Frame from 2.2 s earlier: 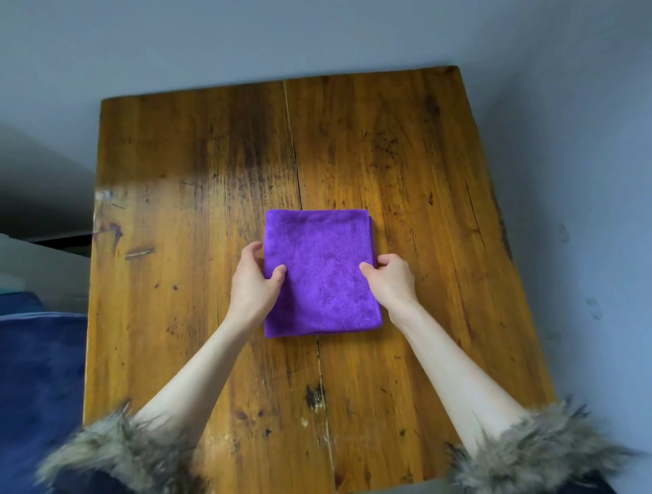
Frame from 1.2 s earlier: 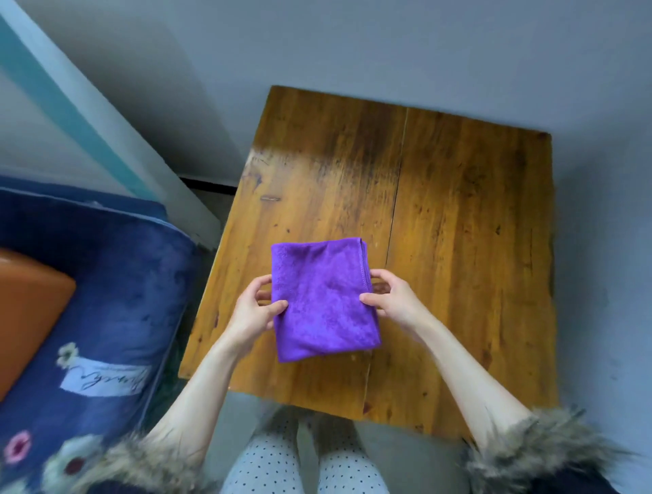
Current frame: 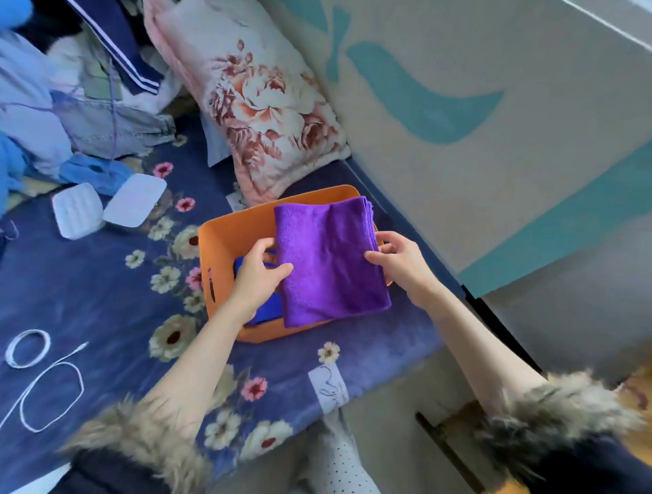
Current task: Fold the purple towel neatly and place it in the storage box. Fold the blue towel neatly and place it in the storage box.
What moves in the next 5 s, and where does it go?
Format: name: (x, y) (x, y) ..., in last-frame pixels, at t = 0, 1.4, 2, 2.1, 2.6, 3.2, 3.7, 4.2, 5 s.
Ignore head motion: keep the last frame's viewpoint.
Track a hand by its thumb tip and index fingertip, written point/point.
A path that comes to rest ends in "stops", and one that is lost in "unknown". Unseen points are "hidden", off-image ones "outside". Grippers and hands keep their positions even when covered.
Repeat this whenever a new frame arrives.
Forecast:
left hand: (291, 261)/(280, 239) (328, 289)/(322, 250) (314, 284)/(311, 254) (309, 275)/(304, 249) (355, 203)/(349, 156) outside unknown
right hand: (366, 254)/(365, 238) (344, 271)/(331, 242) (334, 274)/(329, 243) (331, 267)/(330, 238) (394, 218)/(425, 180) outside unknown

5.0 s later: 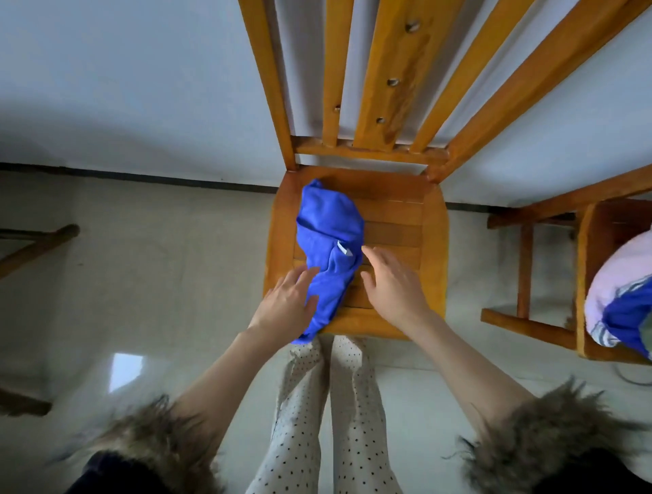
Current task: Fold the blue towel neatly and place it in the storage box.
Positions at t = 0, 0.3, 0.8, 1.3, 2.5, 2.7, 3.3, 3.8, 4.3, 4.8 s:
blue towel with white tag: (328, 250) (331, 248) (350, 263) (361, 248) hidden hidden hidden hidden hidden outside
left hand: (313, 294)/(315, 264) (321, 271)/(331, 242) (345, 246)/(339, 240) (339, 195)/(334, 194) unknown
right hand: (363, 271)/(365, 244) (349, 265)/(344, 252) (391, 254)/(399, 269) (454, 214)/(441, 205) unknown

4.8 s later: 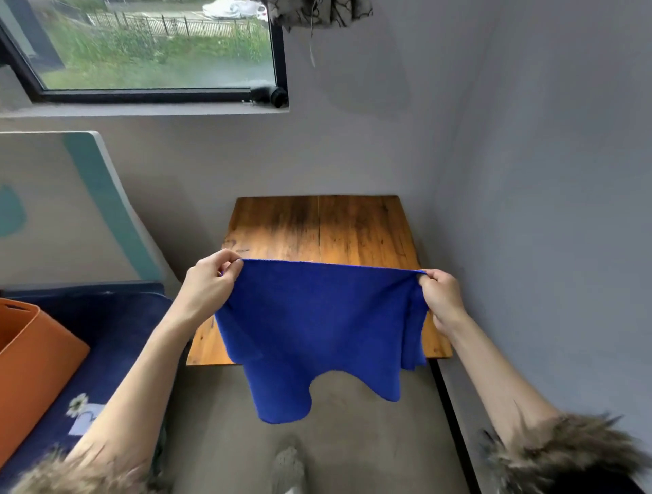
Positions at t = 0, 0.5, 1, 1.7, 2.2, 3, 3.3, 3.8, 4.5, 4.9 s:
blue towel with white tag: (322, 324) (309, 283) (313, 269) (312, 274) (306, 273) (301, 269) (296, 266) (297, 271) (299, 275) (304, 280)
left hand: (238, 258)/(246, 267) (247, 233)/(251, 238) (259, 236)/(264, 234) (232, 243)/(231, 244) (225, 273)/(224, 276) (220, 293)/(215, 297) (211, 287)/(210, 289) (205, 318)/(203, 315) (269, 292)/(269, 273) (275, 264)/(269, 252)
right hand: (422, 278)/(410, 274) (360, 219)/(370, 225) (349, 227)/(352, 221) (284, 271)/(287, 256) (261, 285)/(270, 261) (262, 289)/(270, 262) (262, 289)/(270, 263) (254, 300)/(260, 276) (292, 287)/(296, 273) (337, 281)/(344, 269)

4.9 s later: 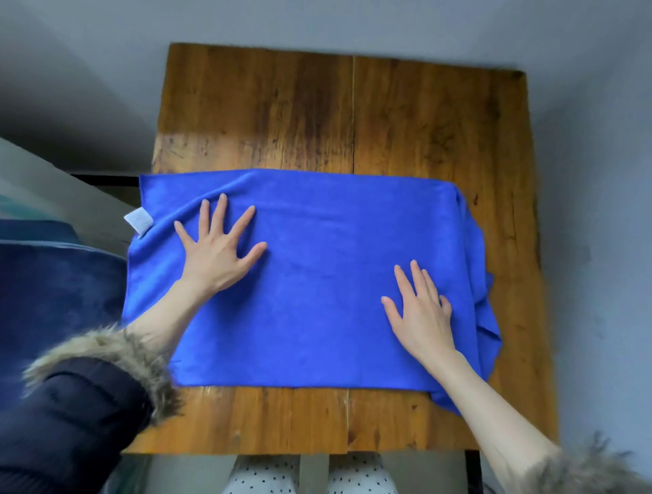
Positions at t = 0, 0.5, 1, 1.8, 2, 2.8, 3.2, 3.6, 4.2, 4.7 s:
blue towel with white tag: (321, 280) (317, 281) (339, 284) (365, 279) (384, 279) (416, 291) (478, 310) (470, 329) (315, 326) (310, 286)
left hand: (264, 244)/(251, 208) (411, 278)/(417, 241) (436, 302)/(443, 256) (455, 247)/(499, 213) (509, 232)/(516, 234) (553, 179)/(556, 178) outside (556, 106)/(568, 98) (209, 182)/(220, 179) (217, 253)/(246, 242)
right hand: (385, 297)/(399, 265) (468, 292)/(487, 282) (555, 255)/(555, 248) (518, 262)/(513, 255) (523, 267)/(520, 261) (578, 349)/(575, 363) outside outside (291, 382)/(299, 381) (284, 378)/(284, 375)

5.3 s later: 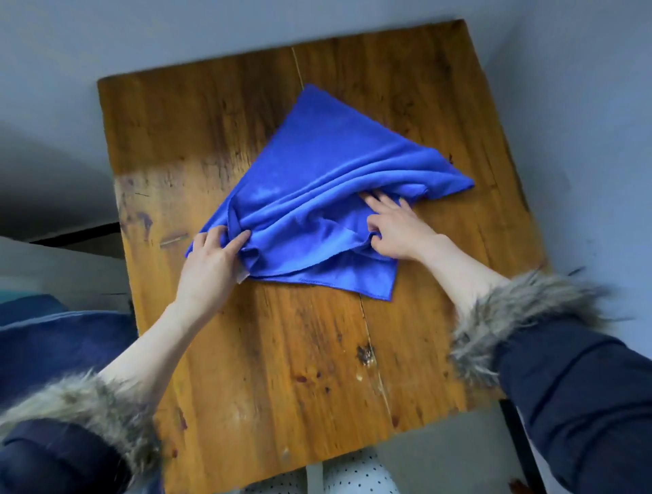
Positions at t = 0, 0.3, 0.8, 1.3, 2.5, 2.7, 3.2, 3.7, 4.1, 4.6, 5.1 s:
blue towel with white tag: (321, 199) (326, 180) (323, 191) (320, 192) (380, 262) (309, 284) hidden hidden (253, 189) (250, 125) (228, 157)
left hand: (234, 262)/(242, 230) (241, 249)/(242, 236) (210, 276)/(219, 257) (212, 270)/(213, 263) unknown
right hand: (373, 231)/(373, 237) (383, 209)/(383, 209) (392, 275)/(392, 268) (392, 284)/(392, 273) outside outside unknown

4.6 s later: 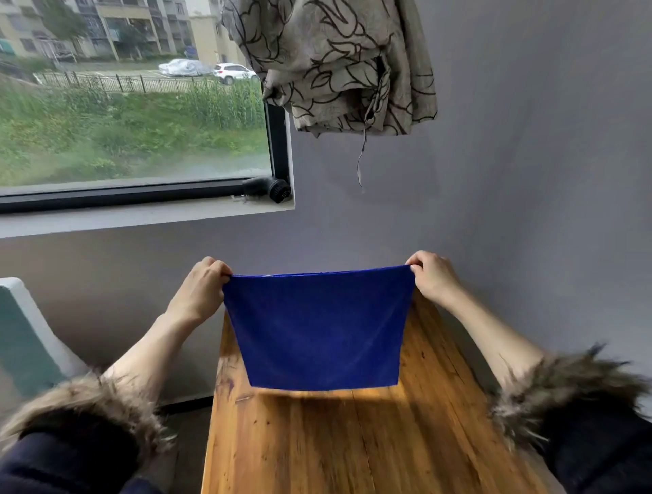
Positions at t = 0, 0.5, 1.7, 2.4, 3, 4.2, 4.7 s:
blue towel with white tag: (321, 329) (313, 337) (331, 419) (330, 421) (329, 421) (329, 421) (316, 399)
left hand: (217, 275)/(226, 275) (216, 336)/(228, 332) (255, 389)/(267, 387) (262, 389)/(264, 376) (292, 418)/(289, 396) (259, 443)/(248, 449) (249, 411)/(241, 412)
right hand: (416, 263)/(407, 266) (410, 309)/(402, 309) (405, 382)/(399, 380) (392, 377)/(396, 370) (372, 403)/(373, 383) (319, 452)/(323, 425) (304, 424)/(307, 396)

